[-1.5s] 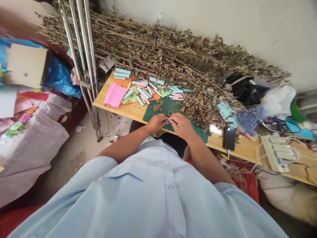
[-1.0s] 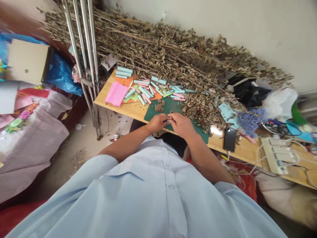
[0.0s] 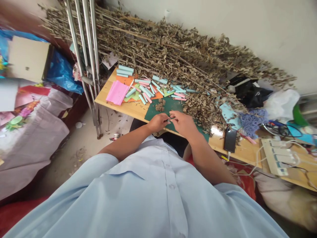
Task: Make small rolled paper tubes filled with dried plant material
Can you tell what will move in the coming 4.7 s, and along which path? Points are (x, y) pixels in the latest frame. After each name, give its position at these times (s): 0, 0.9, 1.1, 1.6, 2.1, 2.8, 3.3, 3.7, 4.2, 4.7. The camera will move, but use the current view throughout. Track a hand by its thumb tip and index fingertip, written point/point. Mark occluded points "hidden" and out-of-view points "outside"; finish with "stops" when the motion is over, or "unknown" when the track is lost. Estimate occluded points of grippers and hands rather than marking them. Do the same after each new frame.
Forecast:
right hand: (173, 120)/(169, 114) (172, 120)/(168, 114) (174, 120)/(170, 113) (172, 123)/(167, 117) (179, 119)/(179, 113) (173, 119)/(173, 116) (172, 121)/(169, 120) (171, 123)/(167, 119) (180, 118)/(180, 112) (178, 118)/(178, 114)

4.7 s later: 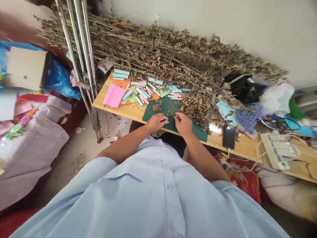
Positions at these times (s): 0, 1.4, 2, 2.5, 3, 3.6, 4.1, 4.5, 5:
right hand: (176, 118)/(175, 114) (169, 119)/(165, 116) (170, 122)/(165, 117) (178, 116)/(177, 111) (175, 116)/(174, 111) (169, 120)/(166, 121) (168, 120)/(166, 121) (170, 118)/(168, 116) (170, 123)/(164, 119)

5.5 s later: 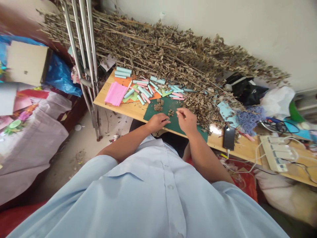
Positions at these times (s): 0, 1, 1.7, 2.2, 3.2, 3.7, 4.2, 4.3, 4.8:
right hand: (179, 114)/(176, 110) (171, 118)/(170, 119) (170, 120)/(167, 121) (170, 121)/(167, 120) (170, 123)/(165, 114) (169, 122)/(166, 118) stops

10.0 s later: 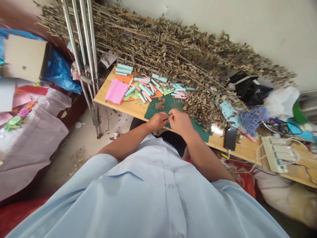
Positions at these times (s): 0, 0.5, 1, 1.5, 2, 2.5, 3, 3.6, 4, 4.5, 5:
right hand: (173, 117)/(169, 114) (172, 120)/(169, 117) (173, 117)/(170, 114) (174, 122)/(169, 120) (174, 120)/(169, 118) (171, 119)/(169, 120) (169, 118)/(170, 119) (172, 124)/(168, 119) (173, 122)/(169, 116) (171, 124)/(167, 117) (176, 116)/(174, 114)

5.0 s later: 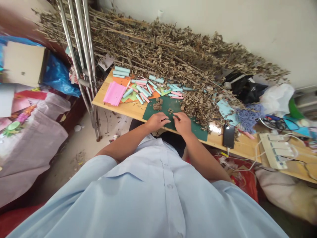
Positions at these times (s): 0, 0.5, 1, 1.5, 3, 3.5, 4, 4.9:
right hand: (175, 116)/(173, 114) (172, 115)/(169, 115) (169, 120)/(166, 119) (169, 122)/(165, 121) (168, 120)/(167, 120) (166, 118)/(169, 120) (173, 112)/(173, 111) (171, 117)/(172, 117)

